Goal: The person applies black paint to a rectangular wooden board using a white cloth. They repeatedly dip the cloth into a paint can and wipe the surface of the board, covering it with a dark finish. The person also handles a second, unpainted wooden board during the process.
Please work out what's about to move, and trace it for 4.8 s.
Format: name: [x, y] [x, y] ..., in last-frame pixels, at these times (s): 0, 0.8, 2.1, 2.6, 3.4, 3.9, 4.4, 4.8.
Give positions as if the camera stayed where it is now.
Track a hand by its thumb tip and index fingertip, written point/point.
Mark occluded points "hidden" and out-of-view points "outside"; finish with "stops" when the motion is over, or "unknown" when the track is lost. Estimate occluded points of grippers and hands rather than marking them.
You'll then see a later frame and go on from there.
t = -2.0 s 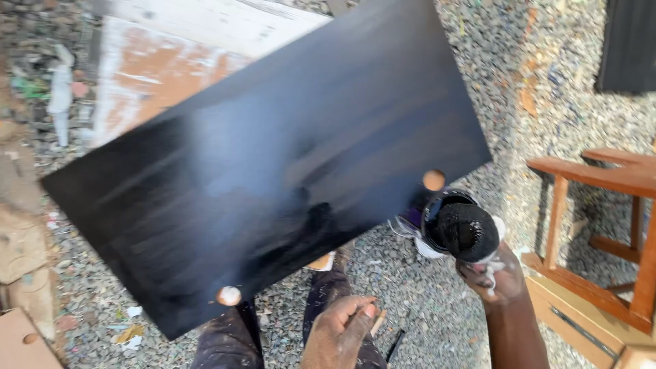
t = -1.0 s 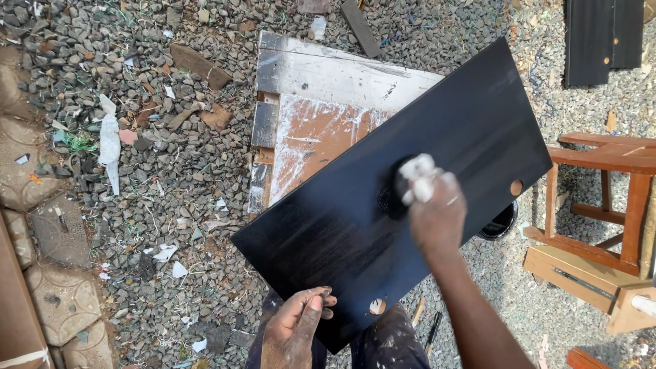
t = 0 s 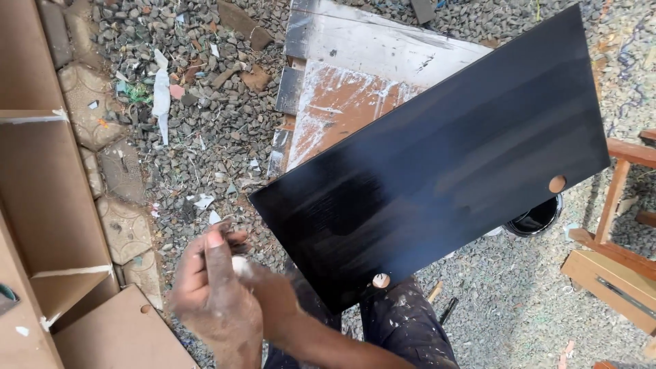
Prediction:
white cloth pad with black paint: [241, 269] [440, 115] [422, 181] [333, 283] [514, 198] [526, 206] [527, 215] [537, 221]
left hand: [211, 240]/[224, 227] [238, 207]/[225, 200] [257, 202]/[257, 185] [285, 265]/[287, 235] [558, 277]/[531, 267] [540, 278]/[515, 268] [527, 286]/[506, 275] [516, 294]/[494, 282]
right hand: [234, 288]/[227, 281] [441, 105]/[453, 111] [418, 183]/[429, 177] [328, 292]/[334, 268] [519, 206]/[524, 196] [536, 207]/[528, 201] [529, 209]/[523, 215] [548, 218]/[535, 215]

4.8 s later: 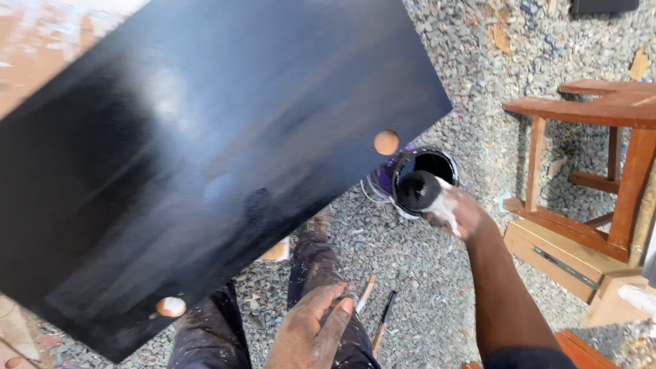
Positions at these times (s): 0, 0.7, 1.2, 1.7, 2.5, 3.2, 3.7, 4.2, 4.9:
black painted wooden board: [210, 149] [210, 149] [210, 149] [210, 149] [222, 144] [180, 116] [151, 126] [157, 135] [134, 134]
white cloth pad with black paint: [426, 196] [264, 172] [465, 42] outside [388, 167] [98, 302] [290, 2] [159, 117] [185, 246]
left hand: [352, 299]/[346, 282] outside/[135, 348] [94, 360]/[141, 327] outside [199, 304]/[209, 289] [205, 283]/[213, 278] [165, 304]/[175, 286] [161, 297]/[186, 286] [134, 315]/[165, 292]
right hand: [436, 191]/[425, 189] [241, 196]/[263, 174] [458, 48]/[480, 30] outside [400, 179]/[395, 164] [157, 273]/[138, 254] outside [176, 141]/[152, 116] [194, 265]/[188, 242]

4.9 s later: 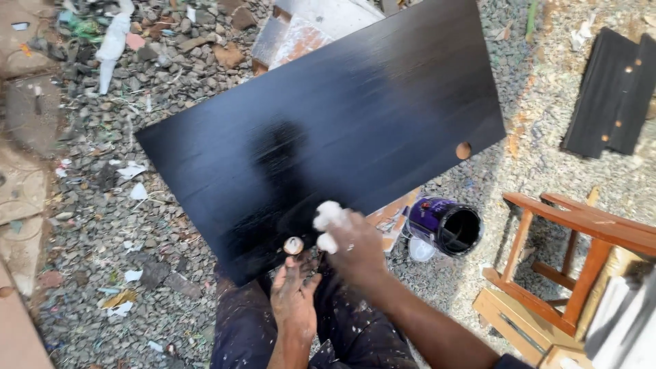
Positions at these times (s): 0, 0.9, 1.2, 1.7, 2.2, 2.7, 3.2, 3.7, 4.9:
black painted wooden board: [333, 138] [344, 139] [344, 134] [326, 141] [356, 144] [353, 138] [337, 144] [315, 162] outside
white cloth pad with black paint: [328, 223] [203, 317] [361, 220] [511, 111] [501, 108] [432, 253] [478, 357] outside outside
left hand: [290, 261]/[298, 254] [281, 295]/[274, 278] [312, 262]/[312, 249] [310, 246]/[308, 248] [373, 232]/[368, 229] [307, 261]/[299, 252] [287, 243]/[282, 233] [243, 240]/[243, 224] outside
right hand: [329, 239]/[333, 221] [217, 328]/[214, 296] [361, 241]/[363, 222] [513, 117]/[515, 107] [516, 91]/[511, 78] [445, 245]/[448, 251] [478, 345]/outside outside outside

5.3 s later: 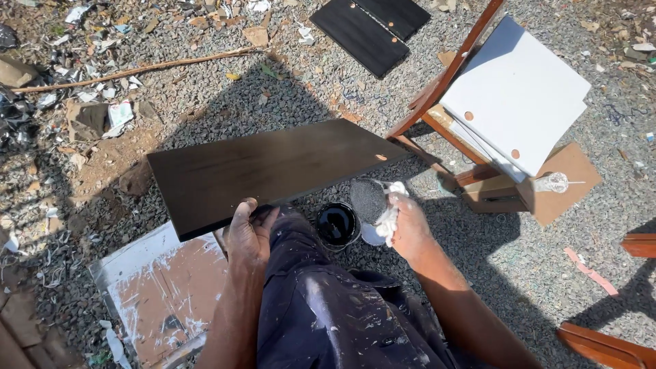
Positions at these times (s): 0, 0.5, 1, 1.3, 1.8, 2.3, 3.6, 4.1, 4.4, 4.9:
black painted wooden board: [272, 172] [264, 61] [287, 20] [296, 23] [312, 64] [311, 63] [303, 51] [303, 51] [303, 51] hidden
white cloth pad with black paint: [377, 205] [305, 93] [274, 33] [276, 19] [289, 23] [285, 49] [204, 86] [208, 110] [172, 136] [164, 185]
left hand: [253, 204]/[252, 201] [227, 50]/[226, 53] outside outside [275, 45]/[278, 42] [275, 39]/[278, 41] [250, 11]/[231, 24] [240, 71]/[238, 86] [222, 111]/[224, 119] [258, 174]/[257, 164]
right hand: [389, 199]/[383, 199] [317, 89]/[315, 91] [281, 27]/[278, 25] [283, 15]/[283, 15] [294, 22]/[295, 20] [291, 48]/[290, 48] [201, 92]/[206, 90] [202, 116]/[208, 118] [158, 140]/[165, 135] [151, 189]/[154, 192]

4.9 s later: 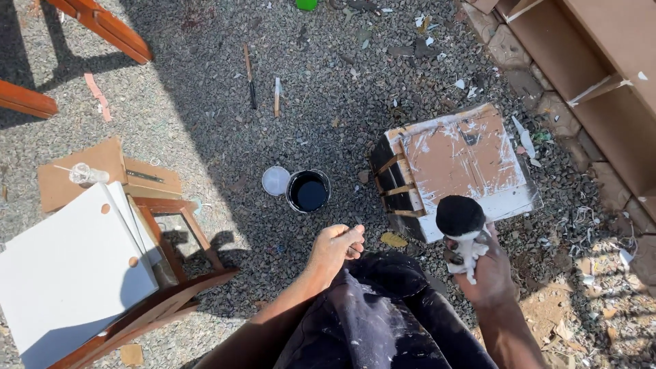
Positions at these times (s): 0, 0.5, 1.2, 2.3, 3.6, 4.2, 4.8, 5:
white cloth pad with black paint: [463, 230] [456, 120] outside outside outside outside outside outside
unpainted wooden board: [484, 5] [484, 5] [484, 5] [484, 5] [484, 5] [484, 5] outside outside
left hand: [362, 227]/[362, 240] [362, 140]/[370, 140] outside outside outside outside outside outside
right hand: [478, 228]/[474, 222] [496, 106]/[469, 109] outside outside outside outside outside outside

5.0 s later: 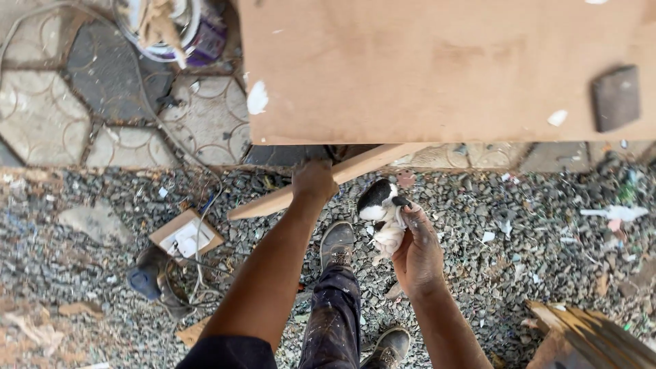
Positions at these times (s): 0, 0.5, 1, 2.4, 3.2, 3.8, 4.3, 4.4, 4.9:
white cloth pad with black paint: [382, 213] outside outside outside outside outside outside outside outside
unpainted wooden board: [328, 176] [389, 284] outside outside outside stops
left hand: [331, 179]/[327, 175] [409, 308]/[396, 299] outside outside outside outside outside stops
right hand: [407, 211]/[396, 202] outside outside outside outside outside outside outside outside

